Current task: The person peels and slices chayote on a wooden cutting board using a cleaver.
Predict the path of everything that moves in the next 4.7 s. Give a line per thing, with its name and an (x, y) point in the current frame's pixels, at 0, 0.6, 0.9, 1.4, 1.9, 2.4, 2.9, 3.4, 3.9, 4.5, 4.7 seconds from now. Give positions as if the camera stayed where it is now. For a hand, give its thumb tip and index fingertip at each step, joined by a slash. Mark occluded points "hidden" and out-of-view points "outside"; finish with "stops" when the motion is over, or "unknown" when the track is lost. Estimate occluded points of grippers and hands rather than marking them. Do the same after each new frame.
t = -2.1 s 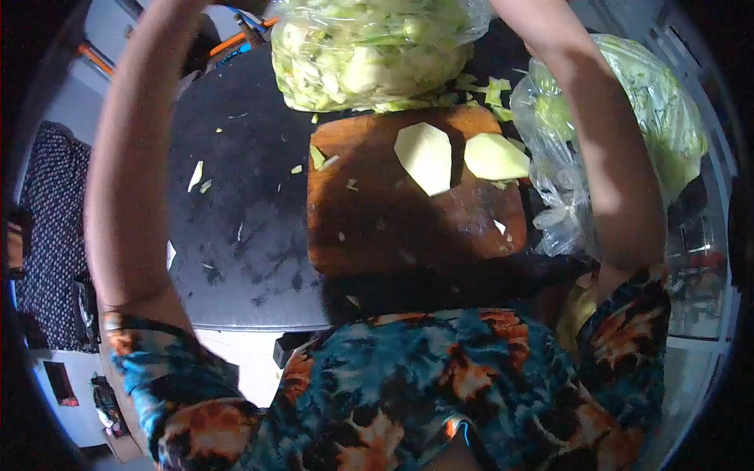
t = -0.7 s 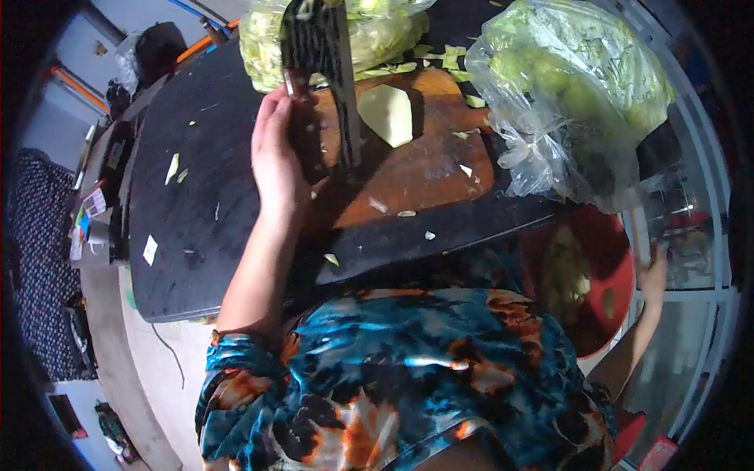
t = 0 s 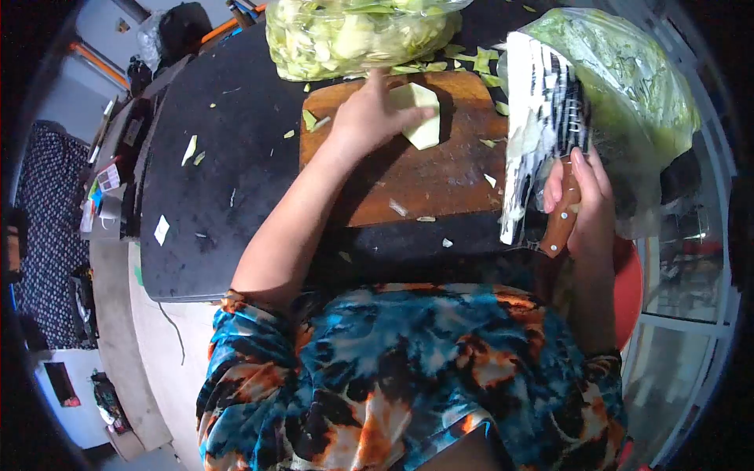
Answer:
striped cleaver with wooden handle: (544, 135) (491, 136) (484, 134) (442, 135) (454, 138) (453, 138) (462, 144) (452, 146) (446, 145) (445, 153) (440, 153)
peeled chayote half: (417, 114) (379, 111) (355, 111) (375, 126) (382, 131) (392, 141) (400, 146) (396, 146) (394, 146) (399, 151) (399, 150)
left hand: (423, 109)/(390, 76) (378, 94)/(384, 88) (346, 84)/(358, 80) (322, 81)/(363, 78) (332, 80)/(375, 86) (356, 92)/(390, 100) (370, 97)/(397, 108) (376, 98)/(395, 108) (366, 97)/(390, 108) (385, 105)/(405, 119) (385, 106)/(401, 116)
right hand: (571, 152)/(553, 149) (521, 129)/(506, 119) (514, 124)/(497, 115) (484, 133)/(463, 119) (491, 137)/(474, 128) (486, 137)/(471, 119) (493, 141)/(482, 105) (485, 140)/(470, 138) (478, 140)/(462, 133) (474, 145)/(456, 131) (468, 147)/(451, 136)

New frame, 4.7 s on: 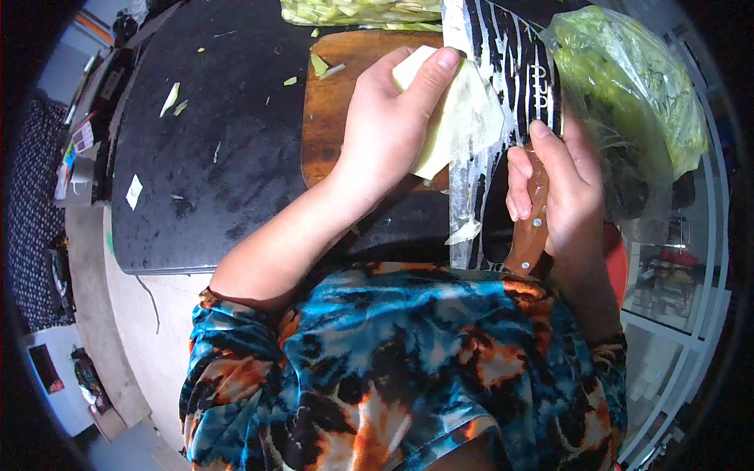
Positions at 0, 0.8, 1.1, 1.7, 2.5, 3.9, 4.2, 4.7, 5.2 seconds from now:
striped cleaver with wooden handle: (503, 124) (502, 126) (505, 126) (511, 119) (582, 38) (514, 95) (510, 125) (513, 137) (498, 109)
peeled chayote half: (438, 111) (443, 112) (445, 110) (453, 113) (503, 121) (565, 180) (552, 187) (546, 191) (535, 171)
left hand: (449, 55)/(454, 72) (452, 54)/(457, 71) (442, 54)/(451, 66) (472, 68)/(463, 72) (543, 196)/(511, 66) (414, 133)/(381, 111) (414, 149)/(378, 136) (434, 152)/(390, 135) (448, 125)/(415, 105)
right hand: (539, 125)/(517, 108) (535, 128)/(516, 108) (531, 130)/(513, 110) (539, 133)/(521, 104) (576, 159)/(582, 74) (534, 202)/(553, 132) (517, 212)/(529, 156) (512, 212)/(518, 152) (514, 166)/(508, 143)

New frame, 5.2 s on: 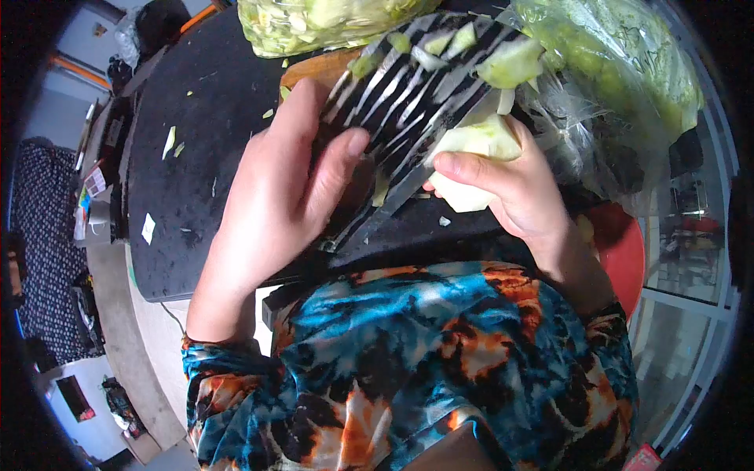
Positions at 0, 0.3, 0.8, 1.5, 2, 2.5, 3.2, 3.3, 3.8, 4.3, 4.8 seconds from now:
striped cleaver with wooden handle: (406, 112) (399, 115) (391, 121) (397, 127) (415, 128) (422, 129) (335, 118) (342, 117) (335, 105) (233, 83) (268, 79)
peeled chayote half: (474, 162) (470, 163) (469, 167) (467, 156) (468, 135) (457, 93) (441, 104) (443, 99) (452, 93) stops
thin round chayote slice: hidden hidden hidden hidden hidden (439, 86) (335, 65) (348, 67) (490, 49) hidden hidden
left hand: (357, 142)/(325, 131) (356, 129)/(322, 92) (354, 131)/(326, 122) (366, 134)/(347, 96) (398, 130)/(383, 140) (383, 95)/(389, 109) (293, 90)/(303, 102) (301, 93)/(308, 98) (291, 103)/(299, 94) (189, 104)/(199, 102) (220, 90)/(238, 90)
right hand: (438, 164)/(438, 141) (436, 160)/(433, 149) (432, 154)/(428, 150) (429, 136)/(426, 118) (437, 108)/(429, 92) (511, 58)/(428, 55) (423, 87)/(429, 67) (415, 82)/(433, 51) (483, 44)/(490, 21) unknown

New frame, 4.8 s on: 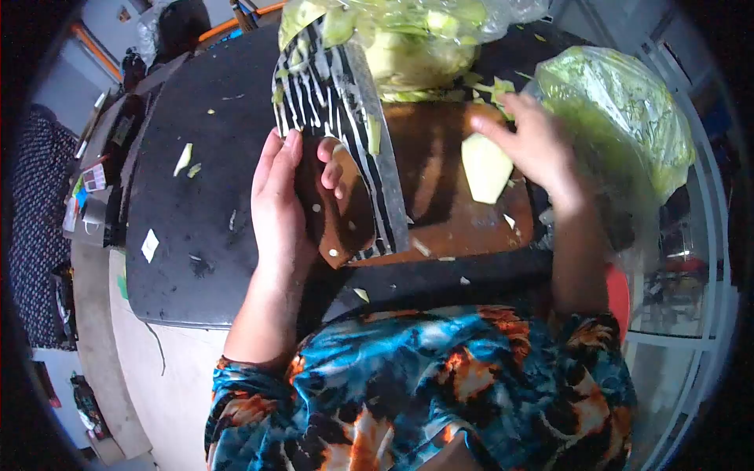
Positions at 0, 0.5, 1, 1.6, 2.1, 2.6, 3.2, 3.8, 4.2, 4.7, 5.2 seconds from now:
striped cleaver with wooden handle: (342, 135) (358, 147) (404, 156) (382, 47) (431, 103) (470, 140) (476, 208) (477, 195) (500, 141) (488, 148) (481, 163)
peeled chayote half: (487, 167) (477, 170) (503, 160) (517, 7) (423, 128) (408, 172) (358, 123) (382, 140) (402, 167) (407, 176) (415, 185)
left hand: (289, 133)/(305, 137) (311, 132)/(326, 142) (367, 147)/(374, 150) (339, 15)/(345, 29) (363, 70)/(391, 71) (422, 163)/(401, 126) (361, 122)/(346, 106) (402, 142)/(371, 102) (419, 158)/(407, 120) (432, 167)/(421, 138) (362, 131)/(414, 146)
right hand: (474, 119)/(498, 95) (463, 166)/(466, 139) (489, 138)/(483, 110) (488, 2)/outside (463, 90)/(421, 86) (474, 123)/(422, 125) (532, 119)/(506, 121) (506, 195)/(507, 171) (553, 161)/(539, 121) (534, 160)/(526, 128) (513, 157)/(506, 159)

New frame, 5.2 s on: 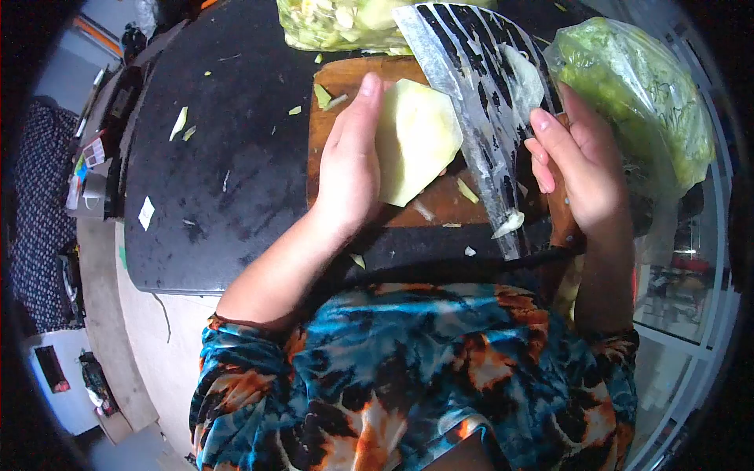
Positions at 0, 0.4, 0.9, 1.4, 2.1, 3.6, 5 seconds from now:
striped cleaver with wooden handle: (495, 118) (494, 123) (488, 134) (475, 120) (455, 133) (396, 78) (445, 63)
peeled chayote half: (417, 139) (421, 144) (421, 147) (406, 128) (402, 135) (486, 93) (506, 120)
left hand: (354, 76)/(417, 97) (373, 83)/(418, 100) (381, 88)/(424, 106) (358, 77)/(413, 85) (354, 80)/(404, 80) (364, 30)/(397, 42) (370, 54)/(382, 54)
right hand: (533, 114)/(524, 116) (531, 114)/(518, 117) (527, 119)/(513, 124) (506, 108)/(497, 114) (486, 117)/(479, 121) (499, 76)/(477, 40) (479, 127)/(484, 91)

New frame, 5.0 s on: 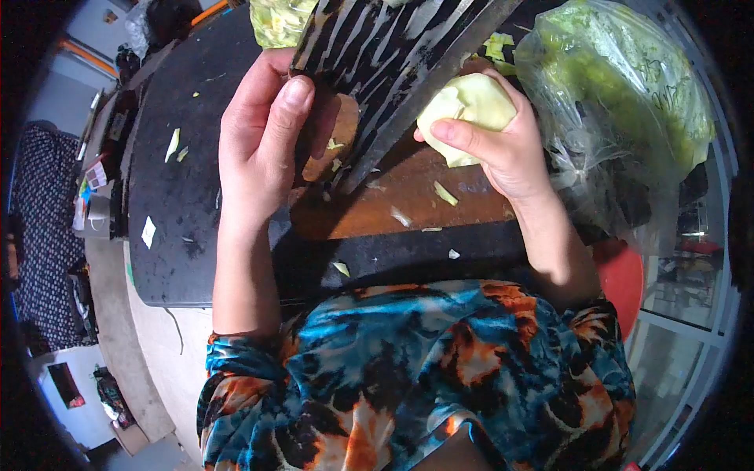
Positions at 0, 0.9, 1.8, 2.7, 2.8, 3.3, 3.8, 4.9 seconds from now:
striped cleaver with wooden handle: (383, 71) (394, 97) (398, 103) (412, 112) (415, 115) (435, 104) (436, 128) (404, 171)
peeled chayote half: (467, 118) (453, 137) (449, 145) (433, 165) (432, 168) hidden hidden (442, 93)
left hand: (301, 78)/(321, 72) (336, 82)/(349, 87) (347, 87)/(358, 87) (362, 106)/(362, 124) (363, 108)/(364, 124) (387, 127)/(364, 112) (402, 148)/(387, 121) (370, 193)/(364, 169)
right hand: (436, 129)/(442, 91) (420, 144)/(424, 106) (411, 137)/(433, 110) (399, 174)/(398, 133) (398, 174)/(398, 131) (492, 161)/(498, 73) (481, 130)/(496, 109) (447, 95)/(451, 66)

